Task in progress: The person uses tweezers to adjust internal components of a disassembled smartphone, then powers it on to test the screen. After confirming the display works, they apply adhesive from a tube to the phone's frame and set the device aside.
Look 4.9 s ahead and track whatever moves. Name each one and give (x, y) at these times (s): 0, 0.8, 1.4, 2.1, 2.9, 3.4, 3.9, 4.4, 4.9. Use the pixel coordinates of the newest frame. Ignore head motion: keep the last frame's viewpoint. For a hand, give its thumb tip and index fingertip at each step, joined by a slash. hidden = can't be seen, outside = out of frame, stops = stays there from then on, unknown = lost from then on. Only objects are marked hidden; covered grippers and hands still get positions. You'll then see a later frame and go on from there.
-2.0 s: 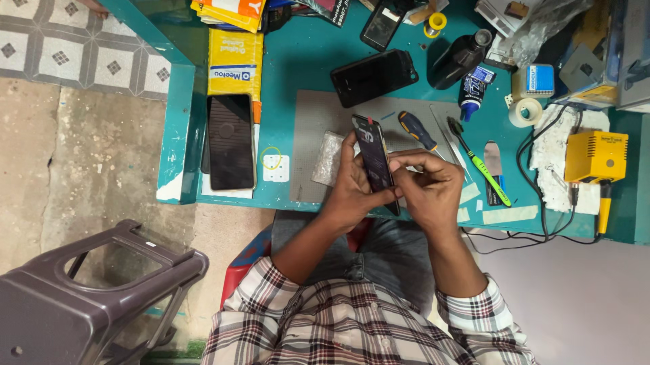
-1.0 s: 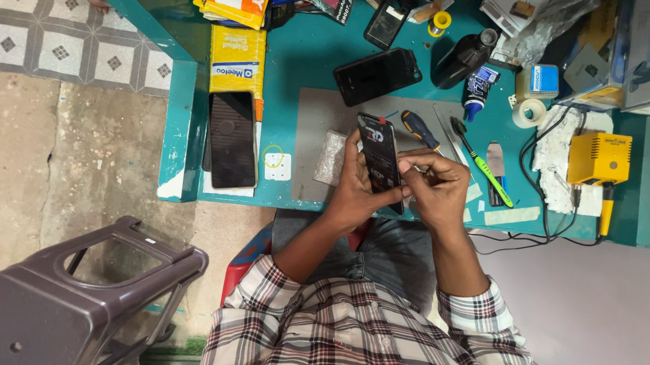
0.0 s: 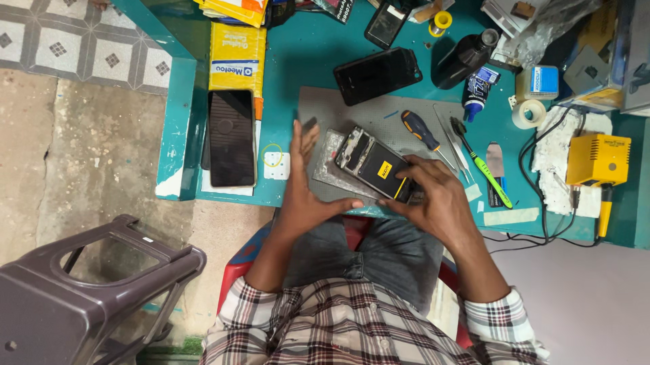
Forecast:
dark blue adhesive tube: (478, 89) (478, 89) (478, 89) (485, 152) (387, 198) (393, 195) (408, 215) (413, 222) (419, 210)
small blue tube cap: (470, 118) (470, 118) (470, 118) (455, 116) (386, 187) (393, 175) (400, 210) (390, 213) (390, 197)
left hand: (360, 207)/(293, 124) (357, 192)/(317, 136) (359, 193)/(320, 146) (411, 232)/(400, 183) (375, 208)/(376, 186) (384, 212)/(384, 196) (405, 226)/(405, 214) (388, 209)/(397, 199) (395, 205)/(395, 196)
right hand: (385, 204)/(401, 175) (391, 202)/(412, 173) (491, 88)/(507, 74) (492, 169)/(514, 163) (382, 217)/(384, 203) (394, 215)/(401, 203) (414, 223)/(413, 206) (415, 228)/(413, 219) (419, 216)/(418, 208)

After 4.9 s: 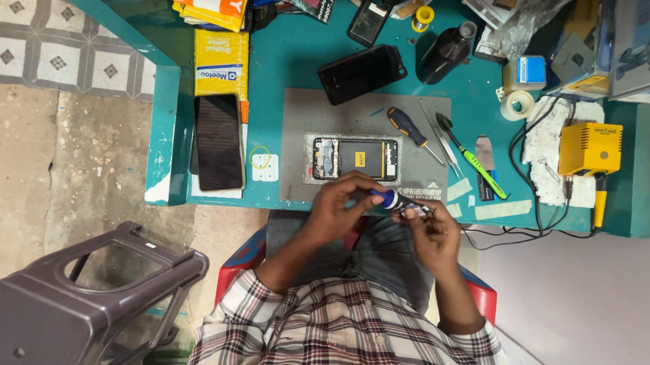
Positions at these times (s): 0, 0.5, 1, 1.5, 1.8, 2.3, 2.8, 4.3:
dark blue adhesive tube: (405, 205) (420, 176) (401, 166) (388, 165) (402, 154) (423, 155) (428, 165) (389, 183)
small blue tube cap: (376, 194) (329, 107) (319, 118) stops
left hand: (381, 201)/(382, 192) (364, 122)/(351, 114) (378, 182)/(372, 135) (371, 180)/(372, 136) (376, 180)/(371, 135) (384, 181)/(374, 135) (381, 178)/(386, 147) (348, 184)/(382, 152)
right hand: (408, 212)/(408, 203) (425, 180)/(421, 175) (410, 167)/(400, 165) (397, 164)/(389, 166) (409, 154)/(398, 150) (428, 159)/(424, 153) (429, 174)/(429, 159) (406, 196)/(395, 176)

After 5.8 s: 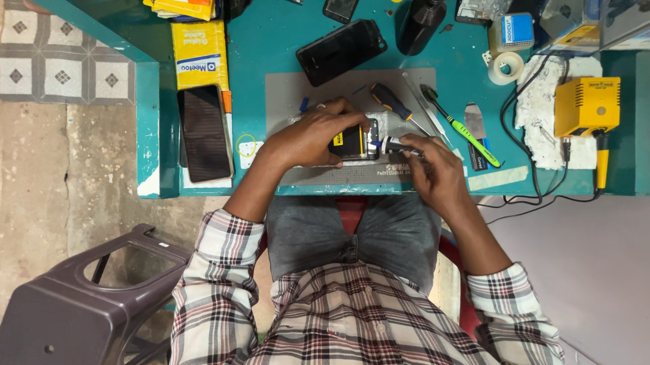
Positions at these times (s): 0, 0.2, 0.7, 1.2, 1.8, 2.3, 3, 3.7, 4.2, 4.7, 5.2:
disassembled smartphone: (340, 140) (341, 140) (343, 140) (342, 135) (350, 137) stops
dark blue adhesive tube: (400, 148) (396, 149) (379, 150) (405, 145) (392, 128) (376, 124) (371, 137) (380, 145) (368, 157) (380, 126) (380, 126)
right hand: (409, 159)/(404, 140) (406, 158)/(399, 140) (394, 168)/(378, 146) (415, 156)/(411, 139) (405, 141)/(399, 120) (388, 135)/(381, 120) (385, 149)/(376, 134) (399, 161)/(388, 142) (378, 174)/(370, 153) (394, 140)/(387, 121) (396, 137)/(387, 121)

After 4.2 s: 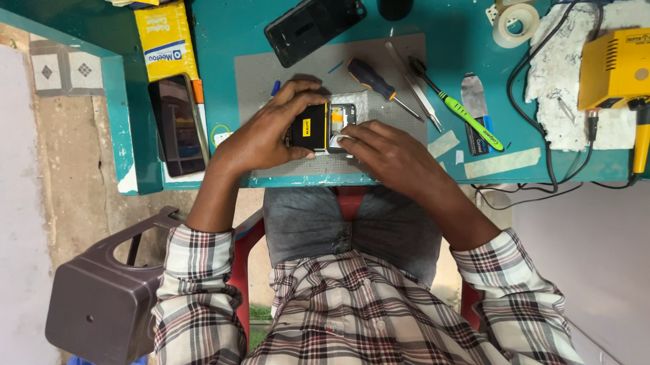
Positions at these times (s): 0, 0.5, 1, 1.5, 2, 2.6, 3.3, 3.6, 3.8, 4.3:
disassembled smartphone: (307, 128) (314, 124) (314, 124) (308, 130) (302, 132) (305, 134) (290, 135) stops
dark blue adhesive tube: (342, 142) (348, 106) (351, 106) (378, 141) (358, 142) (404, 119) (446, 136) (423, 132) (402, 124) (276, 162)
left hand: (312, 160)/(328, 98) (315, 158)/(332, 99) (316, 158)/(330, 100) (312, 156)/(330, 103) (312, 158)/(330, 103) (314, 159)/(331, 107) (371, 194)/(334, 118) (377, 205)/(332, 120) (372, 213)/(325, 118) (277, 167)/(284, 142)
right hand: (357, 160)/(341, 139) (367, 121)/(354, 100) (373, 116)/(358, 100) (399, 158)/(386, 135) (379, 158)/(360, 138) (423, 135)/(411, 112) (450, 144)/(451, 125) (429, 140)/(421, 123) (410, 138)/(403, 122) (298, 143)/(296, 137)

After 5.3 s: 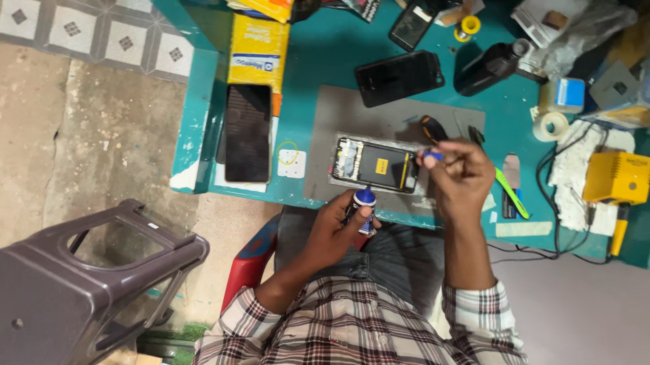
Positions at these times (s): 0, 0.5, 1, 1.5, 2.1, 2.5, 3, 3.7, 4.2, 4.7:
dark blue adhesive tube: (363, 210) (393, 234) (395, 237) (395, 237) (395, 236) (394, 234) (388, 227) (387, 225) (384, 219) (491, 112)
small blue tube cap: (434, 155) (440, 206) (435, 213) (432, 213) (432, 213) (423, 213) (402, 215) (401, 214) (398, 212) (497, 140)
left hand: (368, 209)/(375, 203) (408, 245)/(404, 218) (408, 249)/(406, 220) (409, 249)/(407, 220) (410, 248)/(408, 220) (408, 245)/(405, 219) (401, 233)/(399, 220) (400, 233)/(400, 214) (398, 225)/(391, 199) (370, 209)/(348, 173)
right hand: (426, 158)/(438, 145) (438, 212)/(453, 202) (437, 218)/(447, 209) (435, 219)/(444, 208) (434, 219)/(443, 208) (427, 218)/(432, 207) (404, 215)/(410, 211) (399, 211)/(407, 212) (401, 211)/(399, 198) (501, 145)/(507, 147)

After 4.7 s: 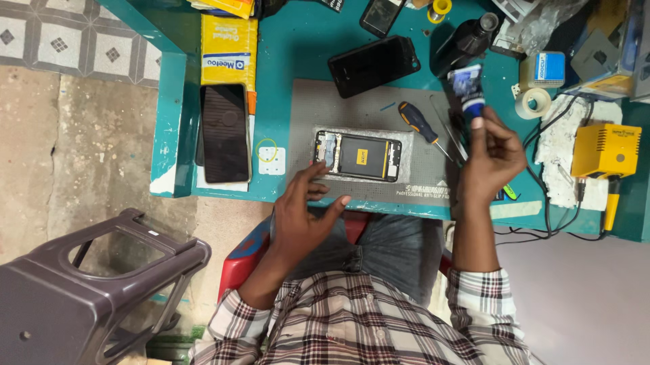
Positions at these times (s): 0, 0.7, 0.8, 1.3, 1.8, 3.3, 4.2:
dark blue adhesive tube: (467, 89) (503, 110) stops
small blue tube cap: (476, 119) (529, 132) stops
left hand: (348, 199)/(323, 163) (394, 240)/(366, 152) (393, 240)/(367, 151) (398, 244)/(372, 144) (396, 248)/(372, 145) (376, 162)/(343, 118) (385, 168)/(361, 117)
right hand: (479, 123)/(486, 124) (373, 203)/(380, 154) (368, 204)/(379, 152) (364, 208)/(383, 149) (362, 214)/(383, 149) (379, 172)/(373, 158) (393, 155)/(390, 151)

